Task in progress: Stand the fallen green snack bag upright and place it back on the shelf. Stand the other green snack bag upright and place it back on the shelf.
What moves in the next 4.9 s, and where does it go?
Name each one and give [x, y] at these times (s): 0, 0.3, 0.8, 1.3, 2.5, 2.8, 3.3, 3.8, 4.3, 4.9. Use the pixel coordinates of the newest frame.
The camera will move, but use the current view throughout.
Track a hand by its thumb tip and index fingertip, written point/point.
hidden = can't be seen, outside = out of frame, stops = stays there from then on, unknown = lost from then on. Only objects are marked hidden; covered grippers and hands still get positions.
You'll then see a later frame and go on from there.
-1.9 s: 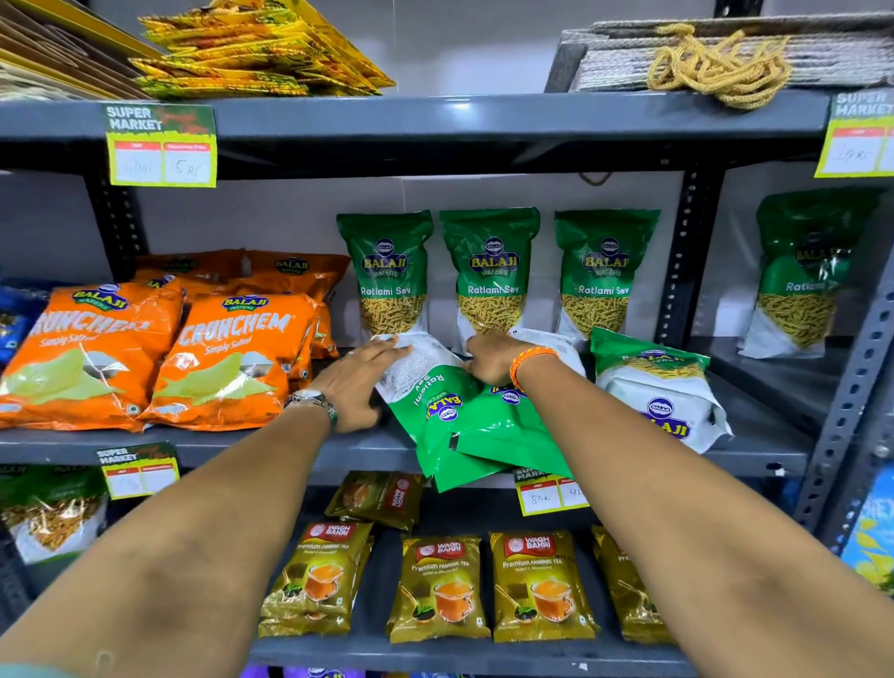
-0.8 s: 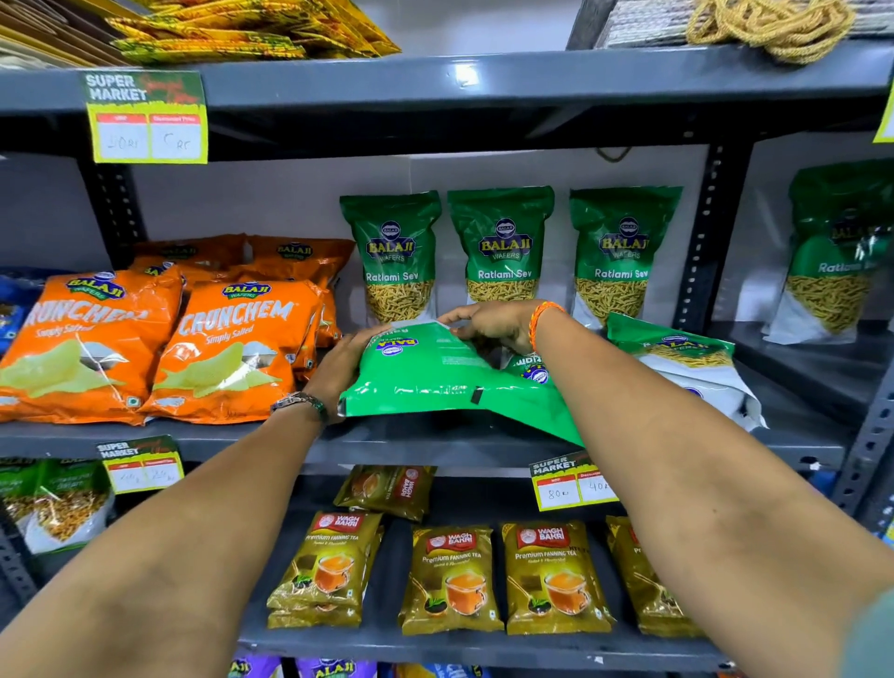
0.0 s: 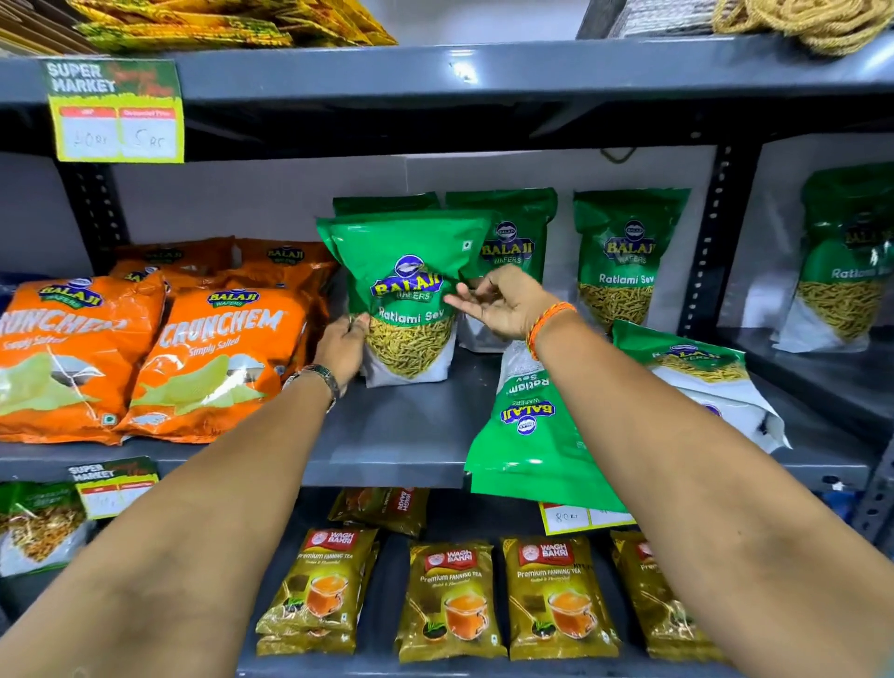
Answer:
green Balaji Ratlami Sev bag: [407, 296] [405, 290] [404, 287] [395, 294] [369, 311] stops
green Balaji Ratlami Sev bag: [535, 424] [535, 424] [535, 424] [535, 424] [535, 424] [555, 415] [552, 394] [563, 313] [552, 296] [544, 293]
left hand: [362, 319]/[365, 338] [360, 313]/[372, 321] [361, 310]/[373, 323] [349, 319]/[363, 328] [346, 380]/[327, 363] [512, 513]/[515, 430] [459, 430]/[494, 392] [511, 243]/[507, 228] [516, 273]/[486, 268] [503, 298]/[487, 307]
right hand: [480, 299]/[473, 285] [462, 271]/[464, 288] [422, 322]/[424, 324] [404, 324]/[419, 316] [457, 390]/[478, 318] [578, 547]/[545, 415] [637, 430]/[614, 406] [629, 237]/[626, 229] [573, 255]/[598, 268] [556, 290]/[586, 318]

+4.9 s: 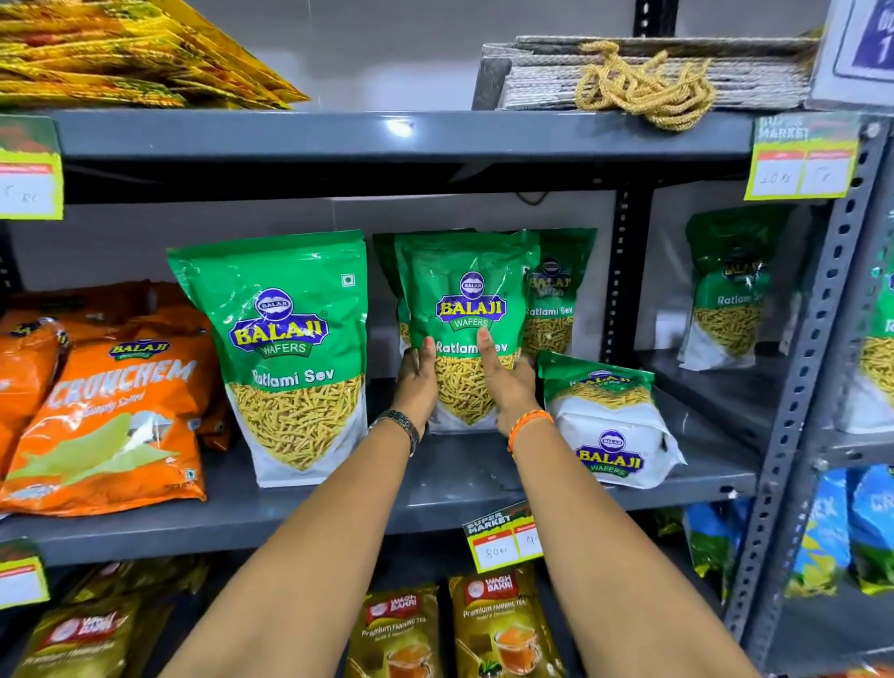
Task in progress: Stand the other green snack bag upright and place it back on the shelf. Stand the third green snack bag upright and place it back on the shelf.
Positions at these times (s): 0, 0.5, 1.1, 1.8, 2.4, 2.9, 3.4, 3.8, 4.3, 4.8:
green Balaji Ratlami Sev bag: [468, 330] [459, 347] [450, 349] stops
green Balaji Ratlami Sev bag: [608, 417] [608, 417] [608, 417] [608, 417] [618, 410] [650, 334] [601, 333] [600, 337] [616, 347] [618, 348]
left hand: [427, 337]/[416, 345] [411, 354]/[395, 365] [403, 353]/[387, 369] [544, 386]/[531, 405] [595, 388]/[565, 408] [585, 383]/[554, 351] [575, 410]/[528, 369] [580, 416]/[535, 378] [597, 435]/[552, 398] [600, 447]/[556, 401]
right hand: [476, 328]/[511, 350] [474, 352]/[491, 356] [464, 346]/[484, 355] [606, 341]/[635, 351] [632, 387]/[644, 388] [645, 339]/[699, 331] [632, 333]/[613, 331] [647, 341]/[622, 356] [679, 352]/[625, 378] [663, 364]/[629, 377]

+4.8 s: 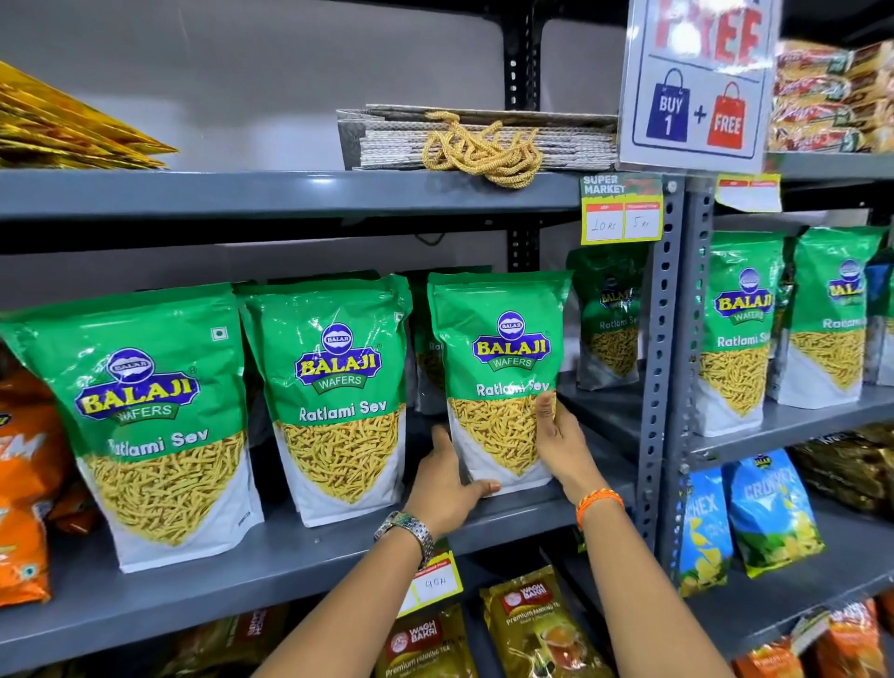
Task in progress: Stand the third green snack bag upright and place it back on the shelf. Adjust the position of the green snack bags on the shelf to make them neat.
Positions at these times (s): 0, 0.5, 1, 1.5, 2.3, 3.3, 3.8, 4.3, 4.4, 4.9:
left hand: [495, 475]/[455, 434] [491, 472]/[454, 434] [481, 474]/[443, 435] [329, 489]/[271, 456] [334, 500]/[286, 443] [187, 534]/[91, 475] [180, 539]/[87, 472] [185, 539]/[86, 473] [177, 536]/[74, 479] [188, 522]/[90, 475]
right hand: [541, 391]/[520, 404] [529, 391]/[520, 393] [519, 393]/[515, 392] [374, 443]/[419, 406] [354, 475]/[399, 407] [229, 539]/[259, 452] [228, 532]/[249, 451] [231, 527]/[253, 449] [242, 515]/[265, 445] [444, 453]/[547, 410]

